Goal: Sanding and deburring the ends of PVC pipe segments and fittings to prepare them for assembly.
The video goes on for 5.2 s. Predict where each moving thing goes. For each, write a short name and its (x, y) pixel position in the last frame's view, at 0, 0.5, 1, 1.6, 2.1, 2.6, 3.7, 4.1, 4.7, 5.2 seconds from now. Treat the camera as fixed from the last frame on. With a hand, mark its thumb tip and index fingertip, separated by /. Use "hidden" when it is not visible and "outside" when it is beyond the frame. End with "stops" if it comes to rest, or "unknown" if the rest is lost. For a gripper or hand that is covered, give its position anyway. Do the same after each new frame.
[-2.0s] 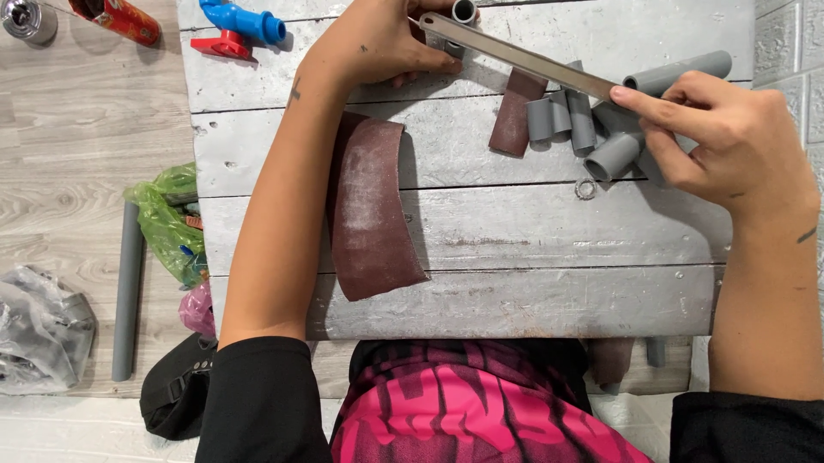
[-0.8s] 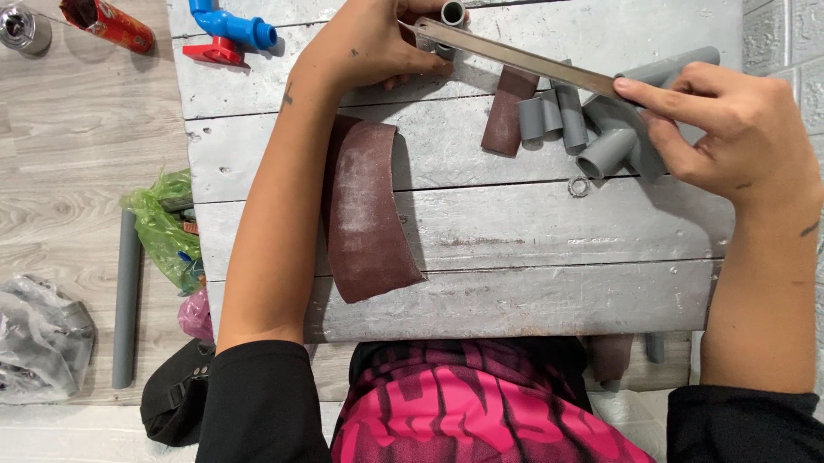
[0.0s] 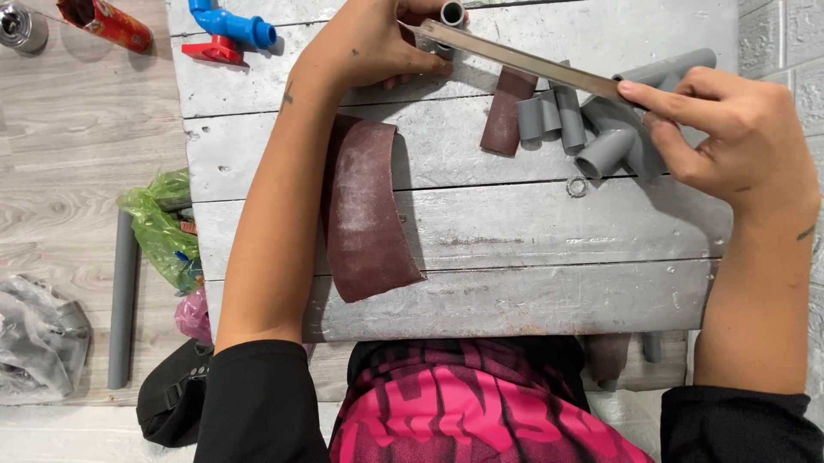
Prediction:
long flat metal blade with black handle: (579, 80) (577, 80) (576, 79) (578, 80) (577, 80) (580, 80) (735, 12) stops
longer gray PVC pipe segment: (451, 19) (452, 21) (452, 19) (455, 18) (450, 19) (450, 17) (513, 138) (510, 221) (515, 245) (516, 273)
short gray PVC pipe segment: (443, 51) (444, 54) (444, 52) (447, 51) (442, 51) (443, 51) (498, 167) (489, 233) (435, 126) (457, 82)
left hand: (445, 76)/(450, 30) (442, 76)/(454, 27) (445, 76)/(452, 29) (445, 74)/(446, 34) (444, 75)/(457, 22) (444, 74)/(457, 21) (491, 200)/(535, 147) (485, 269)/(496, 246) (431, 148)/(459, 117) (504, 266)/(499, 247)
right hand: (657, 116)/(624, 83) (658, 112)/(625, 82) (652, 114)/(622, 83) (658, 114)/(625, 82) (657, 114)/(625, 82) (660, 111)/(628, 80) (677, 111)/(679, 53) (514, 226)/(505, 206) (538, 242)/(539, 239) (535, 285)/(549, 255)

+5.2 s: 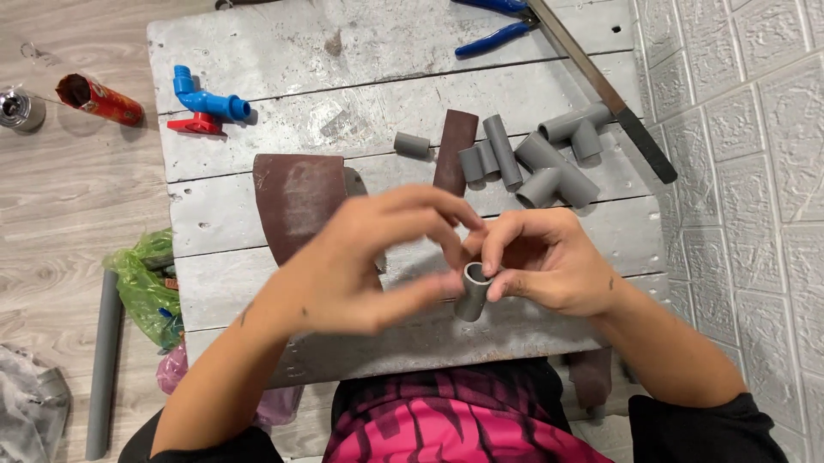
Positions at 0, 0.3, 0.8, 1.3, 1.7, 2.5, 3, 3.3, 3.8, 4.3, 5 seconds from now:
longer gray PVC pipe segment: (472, 292) (470, 288) (463, 239) (432, 245) (416, 228) (408, 203) (426, 204) (431, 223) (418, 193) (405, 168) (413, 194)
large maroon sandpaper sheet: (309, 225) (309, 225) (319, 229) (388, 295) (396, 243) (404, 203) stops
left hand: (455, 280)/(450, 265) (456, 272)/(443, 266) (316, 232)/(305, 178) (388, 312)/(371, 236) (402, 261)/(376, 191) (423, 247)/(376, 143) (425, 248)/(381, 143) (420, 248)/(379, 144) (412, 234)/(376, 134) (412, 237)/(375, 138) (416, 243)/(374, 137)
right hand: (489, 301)/(499, 274) (484, 293)/(502, 261) (474, 250)/(478, 228) (429, 251)/(415, 238) (412, 231)/(399, 218) (410, 205)/(397, 187) (423, 217)/(415, 174) (428, 247)/(415, 201) (397, 246)/(400, 185) (387, 207)/(380, 148) (409, 203)/(399, 184)

